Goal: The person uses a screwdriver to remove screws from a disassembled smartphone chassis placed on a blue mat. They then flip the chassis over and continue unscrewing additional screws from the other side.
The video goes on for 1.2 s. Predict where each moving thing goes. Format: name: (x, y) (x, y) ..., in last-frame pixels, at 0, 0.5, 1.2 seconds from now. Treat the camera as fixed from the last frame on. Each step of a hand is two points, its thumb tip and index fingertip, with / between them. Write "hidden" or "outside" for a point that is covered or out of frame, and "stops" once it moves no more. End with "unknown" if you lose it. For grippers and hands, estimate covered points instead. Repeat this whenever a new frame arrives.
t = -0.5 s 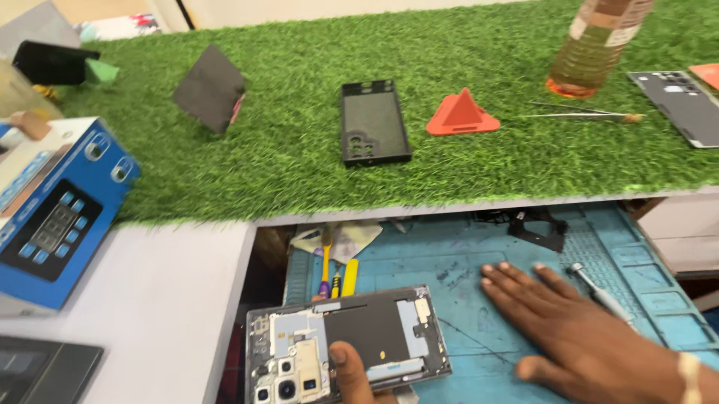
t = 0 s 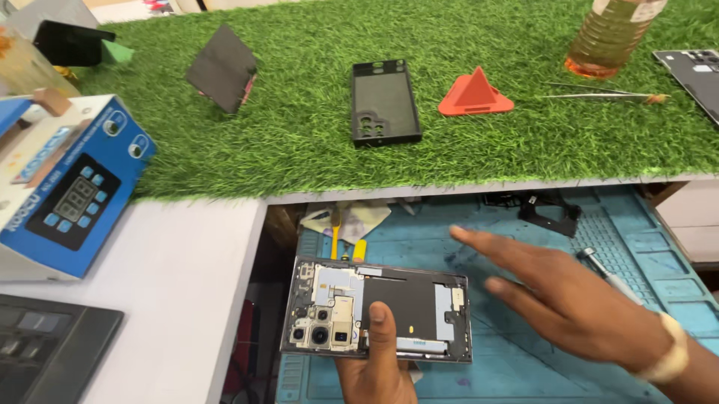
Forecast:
disassembled smartphone chassis: (377, 311) (450, 307) (523, 331)
left hand: (382, 306)/(359, 277) (394, 303)/(416, 252) (461, 286)/(525, 264)
right hand: (492, 290)/(462, 234) (559, 344)/(548, 296) (546, 269)/(518, 243)

